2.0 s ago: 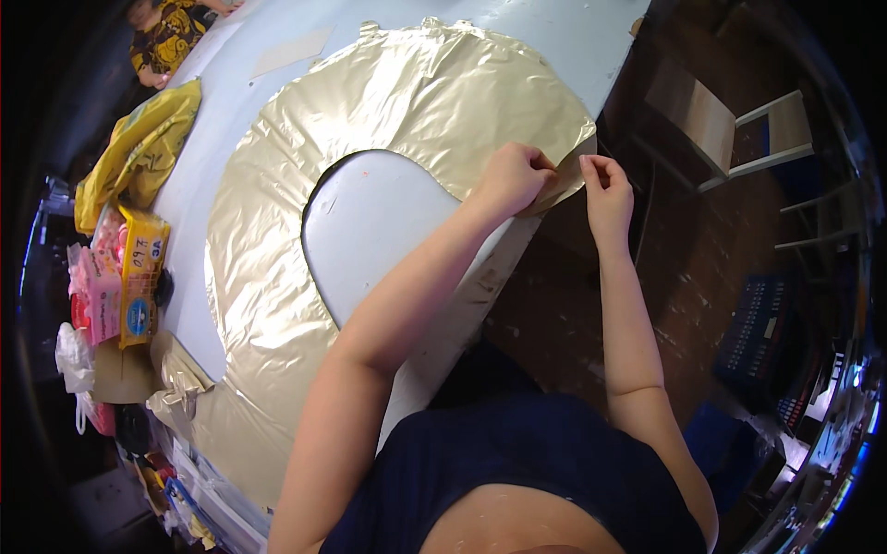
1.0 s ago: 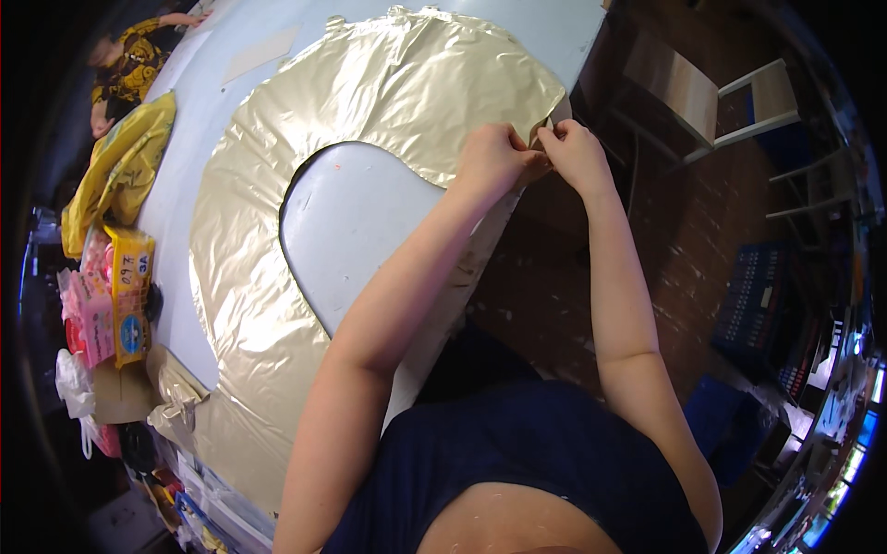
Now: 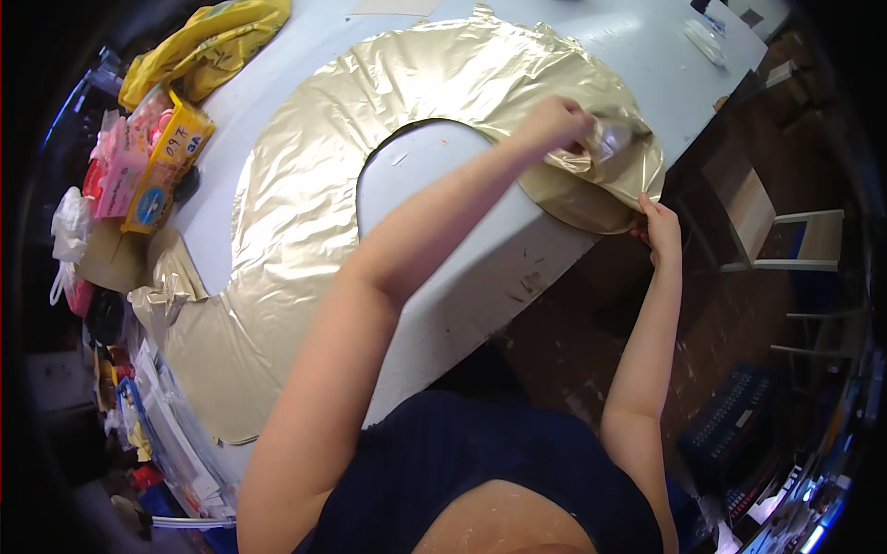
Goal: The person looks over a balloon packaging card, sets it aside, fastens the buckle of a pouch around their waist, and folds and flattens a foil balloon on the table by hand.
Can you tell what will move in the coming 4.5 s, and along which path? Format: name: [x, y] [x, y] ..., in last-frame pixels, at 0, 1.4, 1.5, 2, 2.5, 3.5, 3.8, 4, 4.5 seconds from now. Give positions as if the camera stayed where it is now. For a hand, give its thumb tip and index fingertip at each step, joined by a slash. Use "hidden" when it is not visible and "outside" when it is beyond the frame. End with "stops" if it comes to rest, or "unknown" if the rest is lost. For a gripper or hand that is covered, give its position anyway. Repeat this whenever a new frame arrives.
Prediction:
gold foil number balloon: [302, 222] [298, 225] [326, 205] [300, 236] [309, 248] [311, 272] [312, 275] [313, 278] [307, 287]
left hand: [588, 120]/[581, 126] [260, 237]/[264, 237] [280, 222]/[286, 220] [272, 242]/[275, 238] [271, 266]/[281, 269] [259, 250]/[259, 263] [257, 256]/[257, 269] [259, 257]/[258, 272] [308, 222]/[287, 185]
right hand: [641, 192]/[632, 210] [508, 82]/[504, 72] [647, 77]/[644, 71] [418, 95]/[409, 81] [347, 147]/[343, 116] [354, 129]/[353, 97] [355, 131]/[350, 100] [356, 131]/[352, 101] [361, 129]/[358, 98]

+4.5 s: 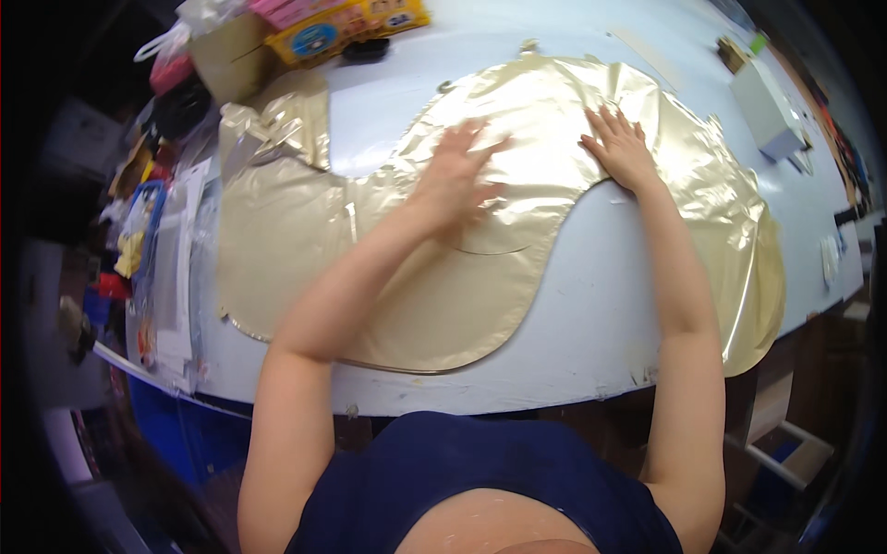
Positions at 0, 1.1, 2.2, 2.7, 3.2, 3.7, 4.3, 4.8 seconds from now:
gold foil number balloon: [437, 235] [439, 228] [430, 228] [412, 244] [414, 247] [360, 255] [369, 280] [385, 265]
left hand: [495, 183]/[503, 136] [523, 201]/[531, 163] [519, 195]/[523, 157] [298, 149]/[299, 137] [236, 120]/[229, 129] [272, 232]/[270, 213] [369, 324]/[397, 290] [397, 358]/[406, 319]
right hand: [581, 140]/[590, 110] [597, 133]/[606, 108] [601, 209]/[616, 178] [472, 207]/[482, 165] unknown

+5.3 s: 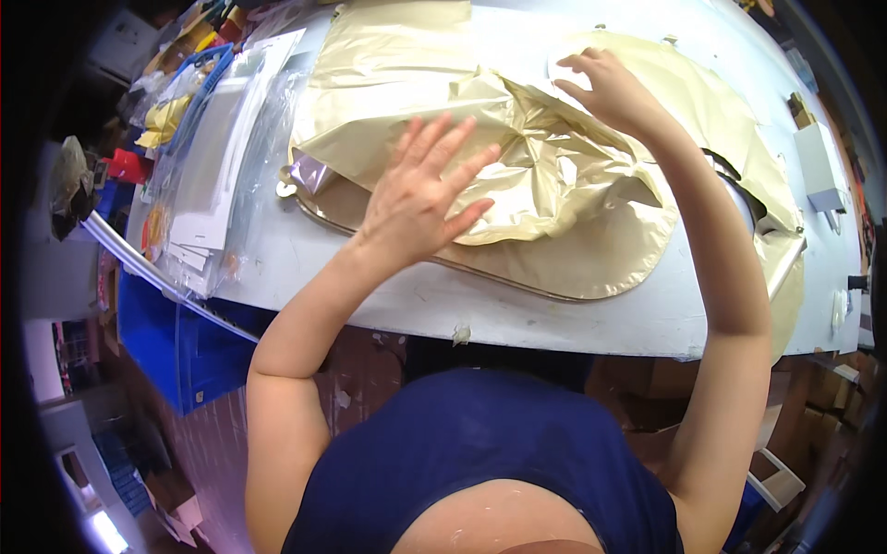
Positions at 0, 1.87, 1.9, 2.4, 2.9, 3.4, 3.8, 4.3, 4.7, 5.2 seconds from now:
gold foil number balloon: [513, 173] [495, 174] [494, 173] [493, 174] [497, 186] [531, 183] [537, 181] [515, 169] [509, 176] [511, 175]
left hand: [490, 213]/[497, 159] [302, 158]/[288, 121] [308, 162]/[301, 127] [293, 183]/[291, 176] [287, 185]/[286, 181] [457, 184]/[464, 135] [462, 99]/[431, 75] [419, 103]/[410, 108] [419, 109]/[411, 113] [386, 117]/[364, 118]
right hand: [559, 82]/[563, 64] [490, 66]/[489, 57] [490, 66]/[489, 55] [488, 82]/[476, 43] [574, 278]/[569, 222] unknown

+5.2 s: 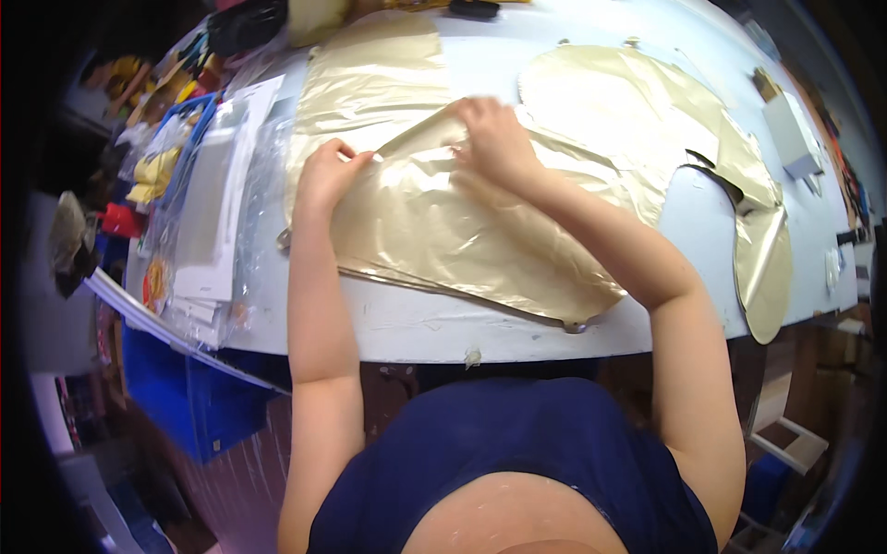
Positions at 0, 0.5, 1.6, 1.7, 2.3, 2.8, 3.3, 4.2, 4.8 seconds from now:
gold foil number balloon: [499, 201] [527, 191] [526, 195] [526, 195] [504, 195] [501, 197] [499, 212] [530, 190] [517, 190]
left hand: [373, 159]/[352, 161] [573, 248]/[600, 212] [593, 226]/[600, 183] unknown
right hand: [448, 151]/[457, 115] [617, 159]/[617, 130] [636, 216]/[637, 165] [637, 216]/[640, 163] [614, 196]/[616, 158] [612, 199]/[606, 164] [598, 214]/[607, 165] [590, 215]/[601, 169] [713, 130]/[716, 135]

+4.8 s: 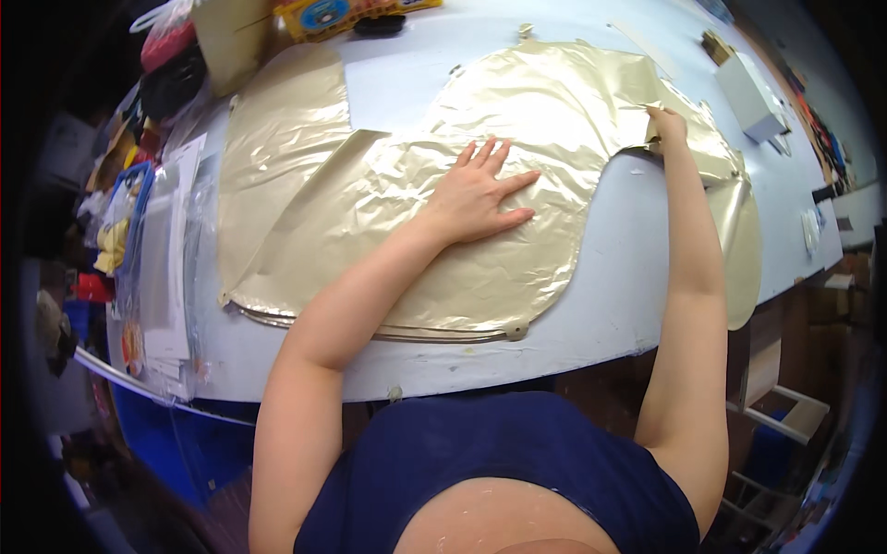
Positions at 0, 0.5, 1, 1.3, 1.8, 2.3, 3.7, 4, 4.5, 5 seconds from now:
gold foil number balloon: [443, 208] [410, 207] [389, 224] [365, 240] [381, 239] [375, 237] [410, 226] [416, 216] [417, 216] [418, 205]
left hand: [541, 211]/[548, 169] [527, 204]/[532, 164] [426, 315]/[420, 296] [381, 349]/[376, 329] [354, 329]/[359, 297] [334, 292]/[346, 266] [347, 301]/[342, 283] [349, 271]/[343, 270] [358, 282]/[373, 255] [380, 318]/[351, 261]
right hand: [658, 106]/[663, 111] [496, 211]/[481, 184] [459, 281]/[420, 261] [443, 288]/[406, 259] [449, 299]/[418, 271] [437, 302]/[415, 275] [566, 160]/[545, 132] [554, 163]/[513, 151] [538, 180]/[512, 176] [497, 125]/[490, 130]

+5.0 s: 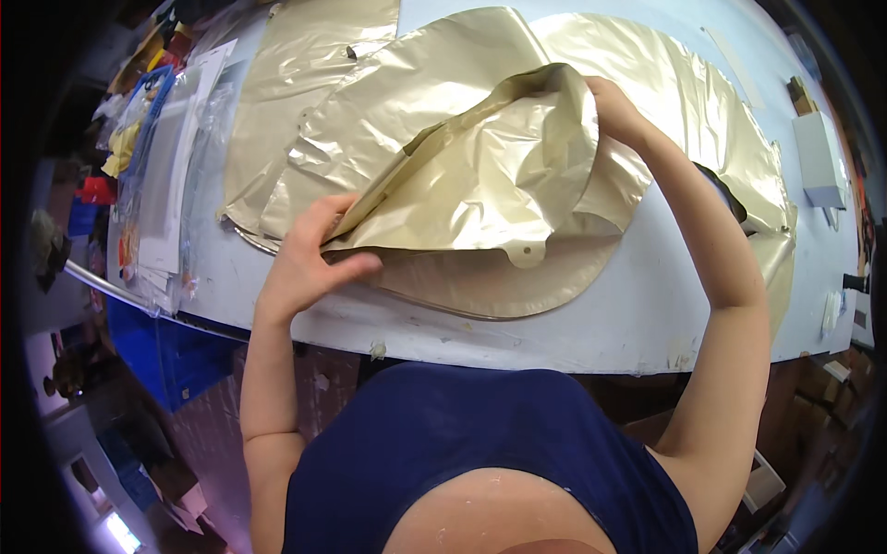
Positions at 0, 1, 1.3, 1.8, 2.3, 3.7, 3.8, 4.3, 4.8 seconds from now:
gold foil number balloon: [450, 152] [417, 137] [415, 135] [421, 119] [421, 124] [419, 120] [419, 120] [421, 123] [400, 138]
left hand: [380, 268]/[362, 199] [364, 298]/[334, 273] [290, 277]/[255, 250] [339, 199]/[322, 217] [339, 200]/[321, 217] [335, 184]/[312, 208] [336, 183]/[312, 208] [340, 183]/[318, 208] [284, 248]/[273, 250]
right hand: [559, 89]/[549, 91] [562, 89]/[551, 87] [569, 92]/[561, 97] [557, 87]/[567, 116] [549, 84]/[567, 102] unknown

